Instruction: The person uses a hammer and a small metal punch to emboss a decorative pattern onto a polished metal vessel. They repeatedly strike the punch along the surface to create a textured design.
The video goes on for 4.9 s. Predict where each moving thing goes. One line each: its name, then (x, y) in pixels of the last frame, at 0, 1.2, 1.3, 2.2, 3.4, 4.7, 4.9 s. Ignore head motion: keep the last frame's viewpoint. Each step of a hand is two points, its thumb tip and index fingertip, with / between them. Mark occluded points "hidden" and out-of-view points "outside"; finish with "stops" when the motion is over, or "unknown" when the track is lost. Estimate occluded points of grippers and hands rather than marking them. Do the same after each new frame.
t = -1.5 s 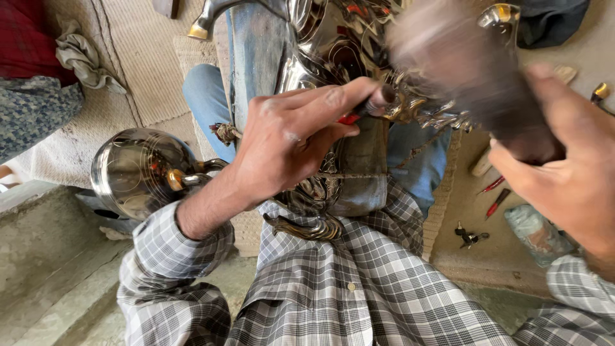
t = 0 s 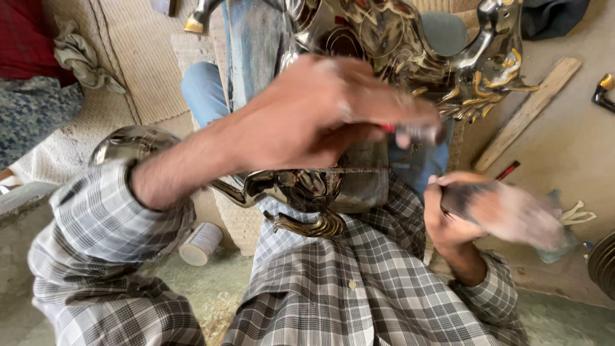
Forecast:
dark wooden mallet: (504, 211) (511, 72) (442, 73) (595, 77) (530, 216) (479, 98) (569, 110)
red-banded metal punch: (404, 130) (352, 98) (345, 98) (327, 111) (398, 167) (361, 95) (368, 105)
left hand: (379, 126)/(420, 119) (339, 108)/(352, 71) (335, 106)/(343, 69) (330, 120)/(322, 95) (368, 172)/(395, 158) (353, 112)/(364, 70) (346, 120)/(365, 85)
right hand: (435, 179)/(450, 177) (503, 125)/(524, 54) (509, 111)/(520, 33) (522, 112)/(528, 94) (439, 182)/(461, 174) (478, 145)/(527, 104) (501, 146)/(564, 112)

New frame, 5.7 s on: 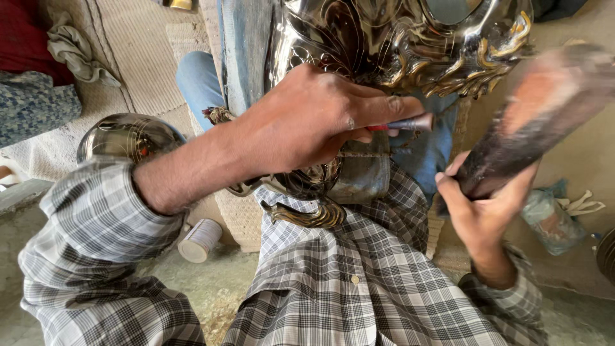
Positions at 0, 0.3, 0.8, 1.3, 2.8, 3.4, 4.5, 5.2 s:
dark wooden mallet: (524, 120) (458, 158) (472, 122) (419, 79) (511, 156) (468, 105) (467, 161) (481, 126)
red-banded metal punch: (396, 125) (397, 150) (354, 99) (325, 114) (388, 134) (376, 99) (391, 144) (307, 102)
left hand: (377, 142)/(417, 105) (373, 158)/(419, 137) (344, 107)/(359, 63) (327, 107)/(327, 85) (368, 134)/(411, 118) (361, 113)/(391, 84) (374, 155)/(418, 129) (314, 106)/(305, 75)
right hand: (449, 170)/(511, 135) (431, 182)/(505, 165) (453, 153)/(513, 127) (501, 121)/(504, 62) (445, 176)/(501, 162) (457, 152)/(504, 106) (451, 179)/(475, 170) (463, 153)/(512, 129)

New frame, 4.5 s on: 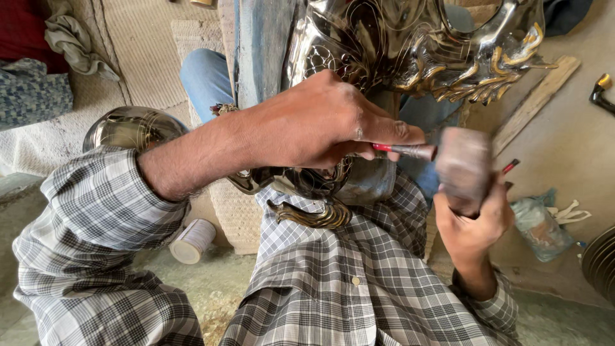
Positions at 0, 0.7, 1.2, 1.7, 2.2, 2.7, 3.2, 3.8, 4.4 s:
dark wooden mallet: (464, 170) (481, 137) (426, 72) (363, 77) (387, 85) (393, 81) (523, 95) (561, 212) (581, 86)
red-banded metal punch: (400, 149) (323, 103) (334, 115) (328, 118) (323, 121) (317, 125) (374, 114) (389, 149) (372, 110)
left hand: (382, 159)/(428, 136) (328, 108)/(325, 75) (332, 117)/(336, 90) (310, 125)/(286, 114) (306, 131)/(280, 121) (323, 124)/(303, 115) (354, 115)/(386, 94) (365, 159)/(417, 145) (349, 121)/(377, 88)
right hand: (448, 187)/(471, 179) (461, 162)/(510, 141) (505, 131)/(488, 66) (499, 101)/(412, 60) (519, 102)/(428, 85) (533, 96)/(455, 53) (481, 145)/(551, 97) (472, 179)/(544, 181) (508, 148)/(572, 114)

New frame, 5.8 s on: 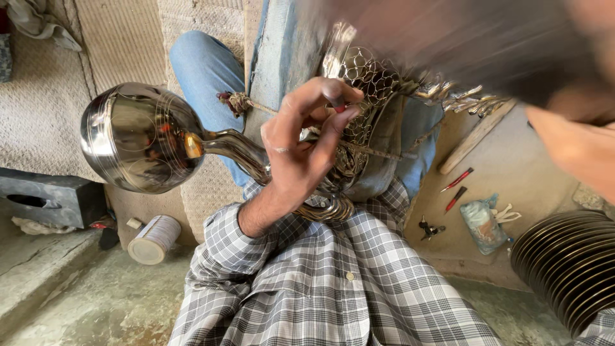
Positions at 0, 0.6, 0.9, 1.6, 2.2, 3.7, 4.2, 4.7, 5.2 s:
dark wooden mallet: (490, 43) (560, 81) (472, 115) (530, 233) (496, 182) (570, 177) (557, 189) (491, 186) (539, 224)
red-banded metal punch: (338, 103) (388, 102) (386, 113) (413, 166) (416, 151) (403, 115) (409, 136) (417, 153) (419, 146)
left hand: (349, 103)/(339, 85) (366, 113)/(394, 83) (371, 112)/(403, 89) (391, 167)/(443, 175) (372, 134)/(435, 133) (372, 122)/(416, 96) (355, 127)/(430, 113) (393, 157)/(438, 151) (390, 147)/(439, 143)
right hand: (504, 105)/(460, 80) (519, 131)/(544, 71) (506, 156)/(541, 114) (466, 201)/(534, 211) (471, 180)/(529, 172) (519, 164)/(567, 146) (479, 180)/(547, 159) (454, 193)/(504, 187) (467, 188)/(513, 190)

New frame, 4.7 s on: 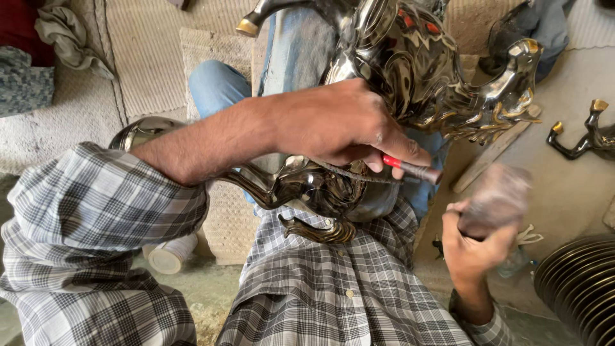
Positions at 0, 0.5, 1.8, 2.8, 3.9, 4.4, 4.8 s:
dark wooden mallet: (495, 202) (544, 243) (467, 124) (439, 93) (525, 208) (473, 188) (468, 230)
red-banded metal punch: (408, 168) (409, 162) (378, 127) (343, 119) (410, 132) (417, 162) (405, 184)
left hand: (385, 172)/(429, 166) (381, 162)/(427, 159) (345, 124)/(383, 106) (345, 126)/(339, 106) (380, 139)/(433, 116) (391, 164)/(444, 153) (382, 179)/(427, 184)
right hand: (457, 208)/(506, 204) (470, 203)/(515, 207) (497, 156)/(530, 129) (522, 123)/(483, 67) (465, 218)/(555, 195) (446, 206)/(502, 203) (433, 212)/(475, 213)

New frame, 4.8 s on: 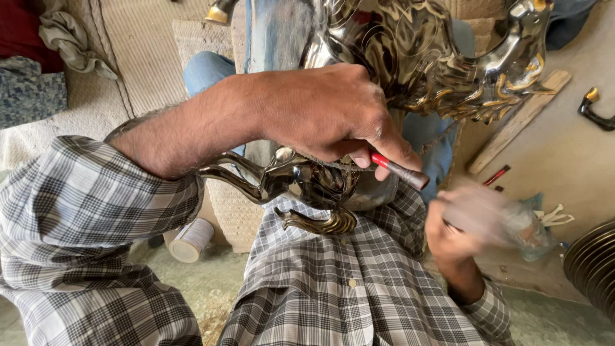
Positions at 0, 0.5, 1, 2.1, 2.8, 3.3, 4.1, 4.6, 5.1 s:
dark wooden mallet: (480, 213) (530, 233) (468, 189) (490, 97) (496, 193) (534, 108) (427, 84) (481, 94) (445, 141)
red-banded metal punch: (397, 169) (405, 171) (404, 165) (372, 103) (321, 92) (319, 99) (336, 113) (379, 102) (404, 128)
left hand: (372, 166)/(420, 167) (381, 167)/(427, 171) (384, 168)/(432, 166) (358, 114)/(376, 75) (337, 107)/(323, 70) (338, 108)/(309, 75) (341, 113)/(332, 93) (358, 115)/(393, 77) (371, 137)/(423, 106)
right hand: (442, 196)/(487, 195) (446, 202)/(526, 216) (442, 194)/(493, 195) (518, 158)/(537, 118) (424, 167)/(467, 154) (466, 165)/(532, 132) (508, 140)/(505, 89) (485, 157)/(521, 103) (434, 183)/(475, 156)

